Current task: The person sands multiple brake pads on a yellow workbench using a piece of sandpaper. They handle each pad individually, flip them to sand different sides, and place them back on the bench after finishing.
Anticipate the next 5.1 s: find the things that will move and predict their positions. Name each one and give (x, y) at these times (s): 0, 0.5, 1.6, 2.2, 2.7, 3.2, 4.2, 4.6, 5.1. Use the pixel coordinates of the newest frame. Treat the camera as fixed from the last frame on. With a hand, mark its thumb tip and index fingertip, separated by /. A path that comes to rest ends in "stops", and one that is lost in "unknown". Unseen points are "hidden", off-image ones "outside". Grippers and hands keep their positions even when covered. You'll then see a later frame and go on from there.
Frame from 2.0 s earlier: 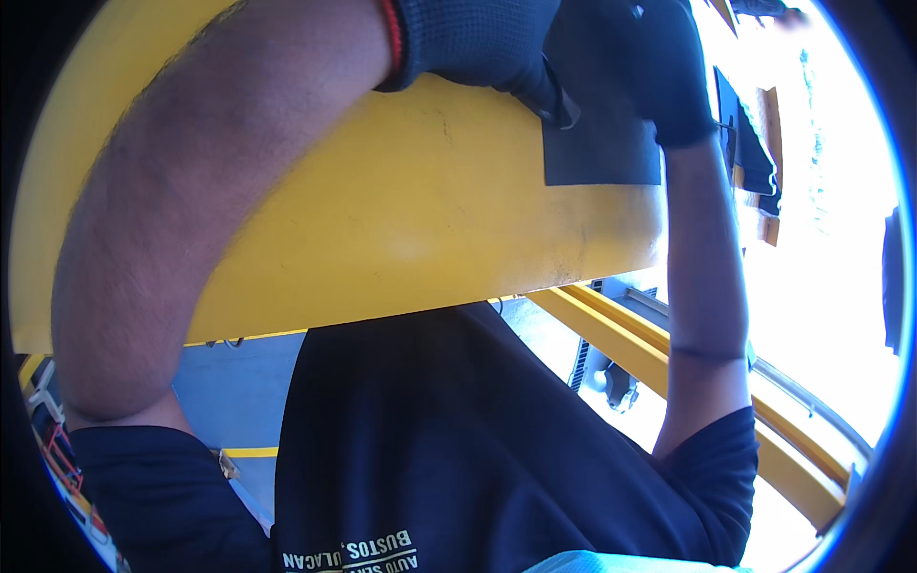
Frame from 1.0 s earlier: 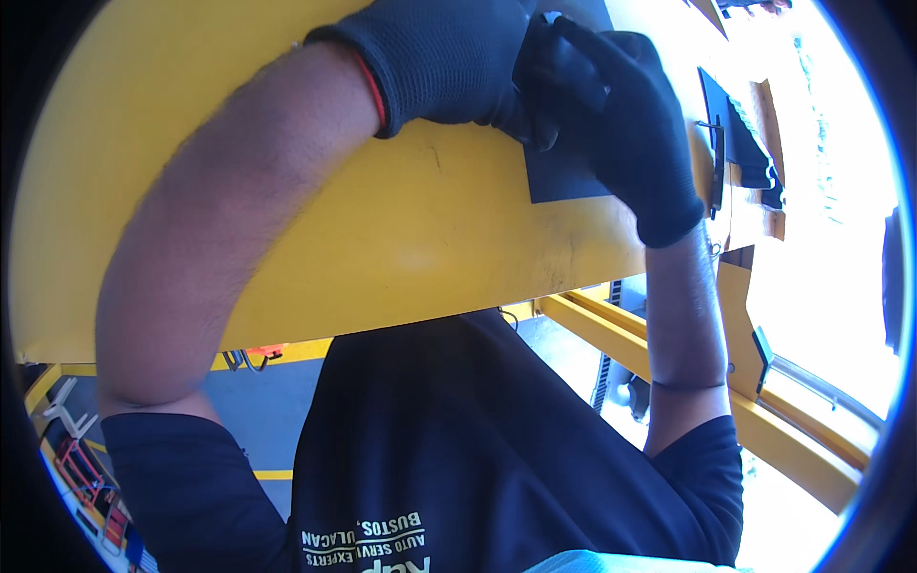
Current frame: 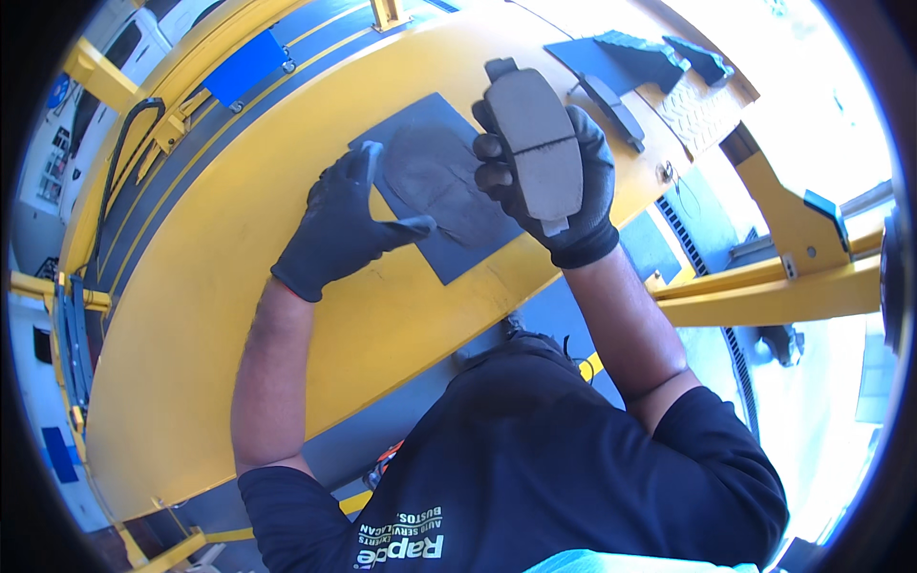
grey slotted brake pad: (534, 145) (524, 161) (471, 204) (479, 142) (505, 135) (459, 180) (461, 175) (457, 171) (441, 167)
left hand: (423, 224)/(370, 143) (454, 219)/(392, 103) (425, 228)/(439, 145) (486, 198)/(438, 151) (439, 209)/(385, 142) (451, 242)/(396, 156) (438, 232)/(413, 176) (433, 227)/(403, 177) (434, 231)/(412, 177)
right hand: (582, 108)/(499, 82) (566, 119)/(491, 99) (510, 164)/(446, 155) (554, 138)/(484, 114) (513, 122)/(487, 106) (457, 193)/(441, 161) (464, 182)/(437, 156) (467, 184)/(437, 157) (467, 189)/(427, 173)

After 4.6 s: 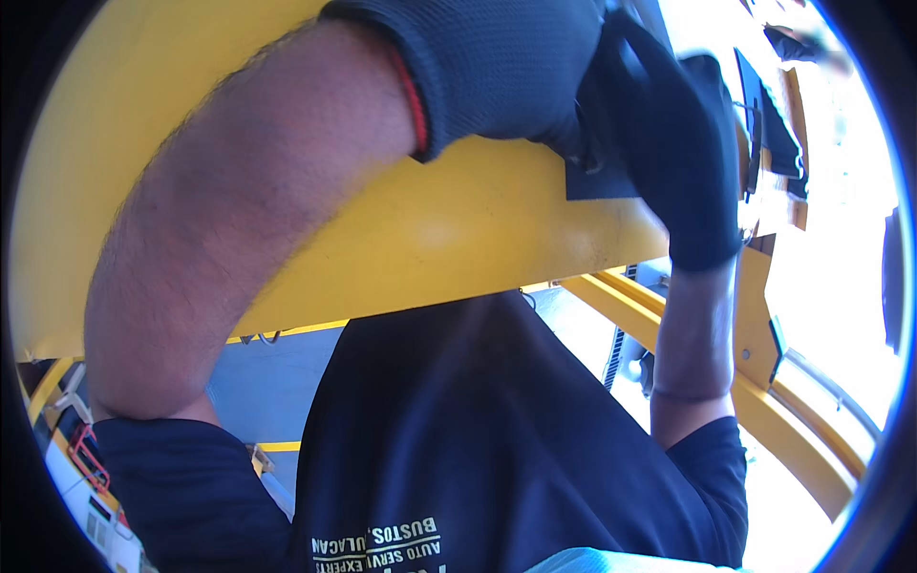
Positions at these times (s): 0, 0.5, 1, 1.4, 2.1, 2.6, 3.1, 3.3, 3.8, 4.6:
grey slotted brake pad: (625, 69) (621, 50) (632, 74) (638, 79) (645, 96) (721, 170) (709, 197) (706, 190) (701, 177) (719, 157)
left hand: (598, 112)/(603, 23) (599, 120)/(609, 33) (593, 113)/(595, 5) (576, 98)/outside (573, 116)/outside (568, 108)/outside (715, 223)/(788, 89) (730, 205)/(782, 91) (737, 78)/(766, 78) (732, 85)/(713, 88)
right hand: (618, 89)/(619, 36) (618, 94)/(604, 41) (617, 73)/(625, 34) (612, 68)/(624, 33) (637, 97)/(645, 50) (775, 179)/(730, 103) (743, 186)/(709, 118) (743, 186)/(713, 123) (753, 168)/(718, 111) (721, 188)/(766, 156)

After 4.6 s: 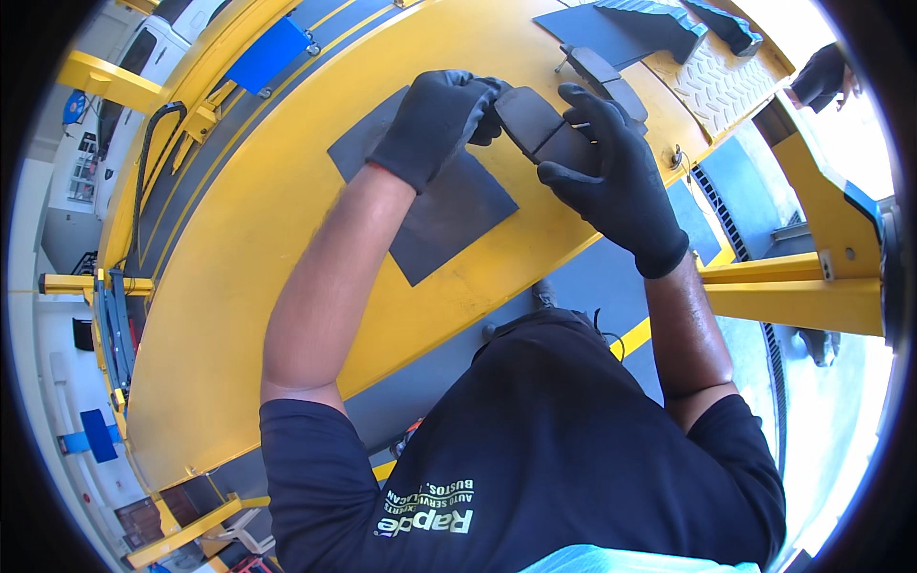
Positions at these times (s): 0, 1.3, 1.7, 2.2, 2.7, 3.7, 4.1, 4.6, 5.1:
grey slotted brake pad with metal wear clip: (608, 85) (608, 85) (607, 94) (612, 87) (546, 146) (395, 242) (440, 147) (420, 167) (428, 170)
left hand: (491, 84)/(499, 97) (534, 64)/(515, 48) (569, 74)/(627, 60) (576, 85)/(628, 53) (511, 183)/(547, 61) (354, 247)/(327, 186) (395, 214)/(344, 143) (410, 226)/(359, 151) (410, 226)/(360, 160)
right hand: (547, 167)/(563, 92) (551, 173)/(566, 114) (660, 209)/(682, 167) (676, 195)/(701, 154) (631, 156)/(574, 100) (452, 193)/(397, 214) (445, 158)/(432, 123) (428, 182)/(414, 148) (444, 178)/(431, 155)

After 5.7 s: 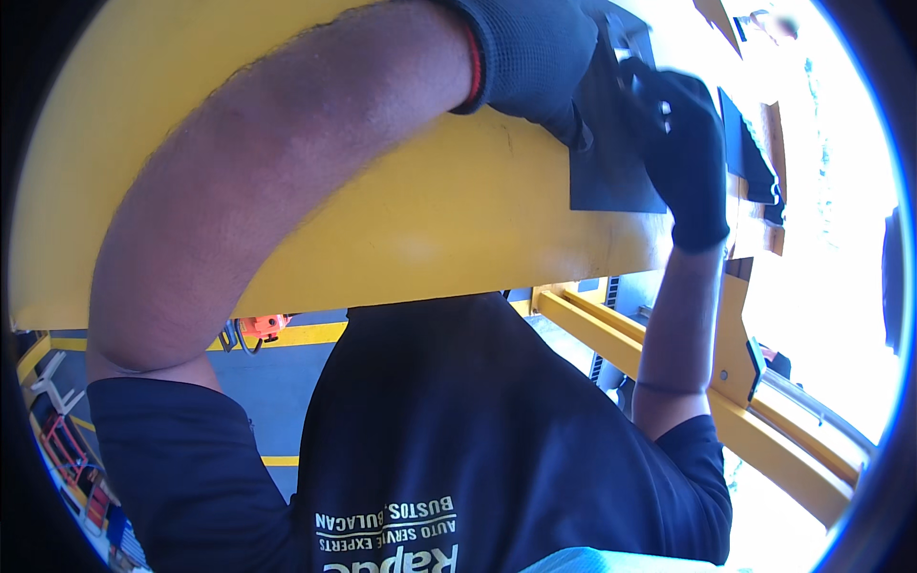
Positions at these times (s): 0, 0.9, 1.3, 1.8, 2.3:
grey slotted brake pad with metal wear clip: (635, 79) (628, 64) (626, 78) (626, 108) (646, 90)
left hand: (596, 135)/(624, 52) (585, 128)/(592, 34) (582, 122)/(598, 18) (560, 115)/(565, 14) (549, 114)/(571, 4)
right hand: (619, 99)/(629, 70) (599, 80)/(615, 49) (605, 94)/(613, 55) (606, 118)/(616, 73) (620, 99)/(644, 67)

